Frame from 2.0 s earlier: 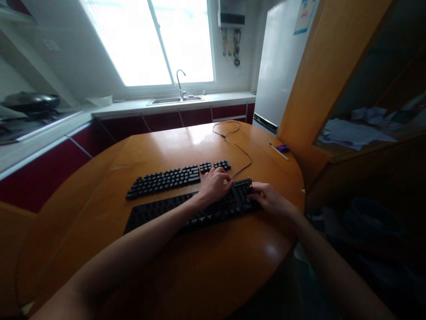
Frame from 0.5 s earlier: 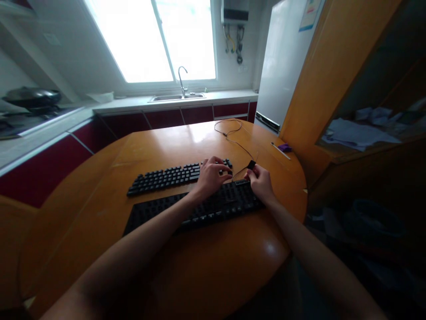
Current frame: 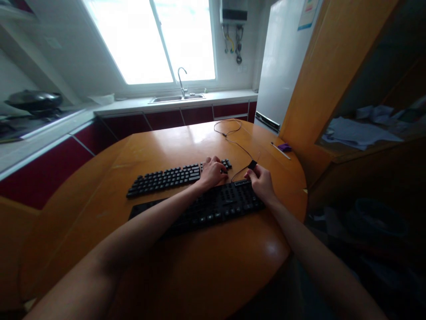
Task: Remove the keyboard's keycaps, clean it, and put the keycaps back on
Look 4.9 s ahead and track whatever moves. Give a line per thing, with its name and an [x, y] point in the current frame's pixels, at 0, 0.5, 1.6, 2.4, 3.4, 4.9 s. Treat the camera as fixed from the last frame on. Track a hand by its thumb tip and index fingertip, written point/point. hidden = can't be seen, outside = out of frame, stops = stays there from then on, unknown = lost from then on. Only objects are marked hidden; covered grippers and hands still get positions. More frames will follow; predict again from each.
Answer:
wire keycap puller: [252, 165] [252, 166] [251, 166] [251, 165] [257, 189] [243, 167]
left hand: [227, 176]/[226, 172] [227, 174]/[227, 171] [227, 173]/[227, 170] [225, 172]/[225, 172] [244, 192]/[245, 195] [238, 185]/[239, 178]
right hand: [248, 170]/[247, 175] [247, 170]/[247, 175] [246, 170]/[246, 176] [246, 171]/[245, 176] [255, 194]/[256, 199] [241, 173]/[240, 176]

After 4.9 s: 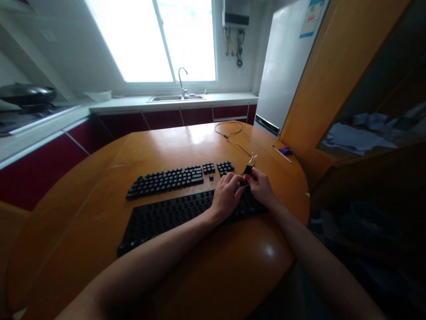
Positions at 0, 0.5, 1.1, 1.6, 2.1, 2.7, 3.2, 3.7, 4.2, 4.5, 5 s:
wire keycap puller: [248, 170] [246, 172] [258, 164] [257, 164] [257, 165] [258, 164] [265, 164] [265, 183] [262, 186] [266, 191] [265, 194]
small black keycap: [242, 184] [242, 185] [232, 169] stops
left hand: [242, 187]/[244, 180] [245, 190]/[247, 185] [233, 173]/[232, 171] [233, 175]/[232, 172] [232, 174]/[231, 171] [264, 211]/[261, 200] [267, 211]/[263, 201] [249, 196]/[257, 195] stops
right hand: [246, 176]/[245, 179] [246, 178]/[246, 183] [255, 169]/[254, 174] [254, 169]/[254, 174] [254, 169]/[253, 174] [255, 169]/[254, 174] [260, 167]/[260, 172] [262, 190]/[264, 193] [262, 195]/[261, 198] [266, 199]/[267, 204] [265, 198]/[265, 204]

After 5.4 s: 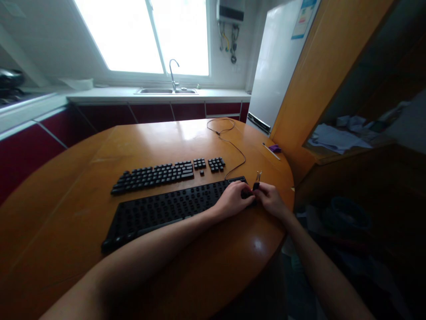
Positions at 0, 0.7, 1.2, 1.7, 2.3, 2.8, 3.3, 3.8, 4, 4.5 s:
wire keycap puller: [256, 186] [240, 167] [235, 158] [239, 159] [237, 161] [241, 160] [241, 160] [245, 156] stops
long black keycap: [253, 197] [237, 176] [231, 169] [233, 171] [233, 173] [228, 166] [227, 159] [229, 171] stops
left hand: [253, 198]/[252, 195] [245, 180]/[242, 178] [234, 176]/[233, 169] [233, 177]/[236, 167] [233, 177]/[237, 174] [228, 163]/[229, 165] [229, 156]/[224, 157] [232, 174]/[230, 169] [232, 174]/[228, 171] [229, 172]/[227, 171]
right hand: [255, 191]/[254, 195] [241, 170]/[241, 175] [233, 163]/[232, 167] [236, 164]/[234, 167] [234, 165]/[236, 170] [238, 164]/[238, 168] [239, 164]/[239, 168] [243, 160]/[243, 164] stops

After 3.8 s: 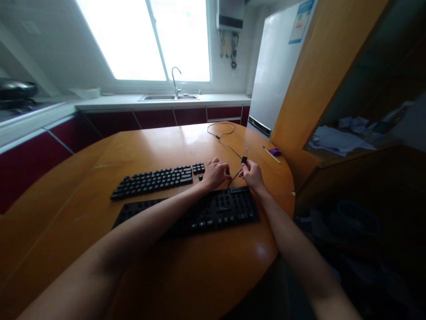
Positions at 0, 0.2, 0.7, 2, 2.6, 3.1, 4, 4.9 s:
black keyboard base: [190, 213] [190, 213] [190, 213] [190, 213] [185, 220] [203, 218] stops
wire keycap puller: [244, 160] [245, 160] [245, 160] [239, 162] [208, 169] [172, 189] [174, 193] [174, 193]
small black keycap: hidden hidden hidden [109, 248] [112, 257] [115, 266] [109, 208] [105, 207]
left hand: [231, 178]/[229, 173] [231, 178]/[228, 175] [228, 177]/[226, 175] [128, 203]/[129, 200] [114, 241]/[125, 226] [116, 269]/[124, 259] [117, 208]/[112, 207] [114, 206]/[106, 205]
right hand: [242, 164]/[242, 169] [242, 163]/[242, 168] [242, 164]/[242, 169] [237, 166]/[238, 172] [204, 175]/[207, 181] [170, 195]/[176, 202] [172, 198]/[175, 206] [173, 199]/[176, 206]

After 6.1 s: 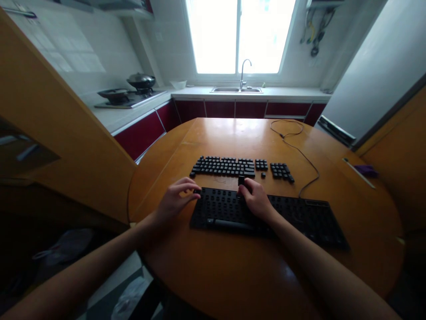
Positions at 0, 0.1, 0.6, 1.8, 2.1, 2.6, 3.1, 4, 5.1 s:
small black keycap: [198, 192] [197, 175] stops
small black keycap: [210, 221] [210, 221] [210, 221] [212, 222] [212, 221] [201, 175] [202, 175] stops
black space bar keycap: [231, 224] [231, 224] [231, 224] [231, 224] [231, 224] [231, 224] [231, 224] [235, 227] [229, 195]
left hand: [201, 194]/[201, 190] [201, 182]/[201, 177] [201, 177]/[199, 173] [213, 224]/[215, 222] [212, 222]/[215, 220] [207, 177]/[205, 173] [206, 177]/[204, 174] [236, 230]/[238, 225] [226, 198]/[226, 192]

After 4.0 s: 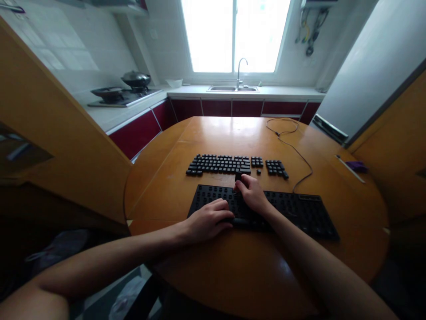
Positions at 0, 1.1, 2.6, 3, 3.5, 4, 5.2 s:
wire keycap puller: [238, 177] [239, 175] [241, 175] [273, 159] [274, 159] [269, 163] [261, 168]
black space bar keycap: [230, 221] [223, 189] [217, 174] stops
left hand: [231, 225]/[233, 220] [220, 193]/[220, 188] [217, 174]/[215, 168] [253, 226]/[253, 215] [250, 235]/[246, 229] [257, 230]/[256, 223] [213, 173]/[212, 170]
right hand: [236, 181]/[238, 189] [237, 181]/[239, 188] [238, 178]/[240, 186] [268, 163]/[265, 169] [269, 162]/[268, 170] [264, 165]/[264, 173] [257, 172]/[260, 179]

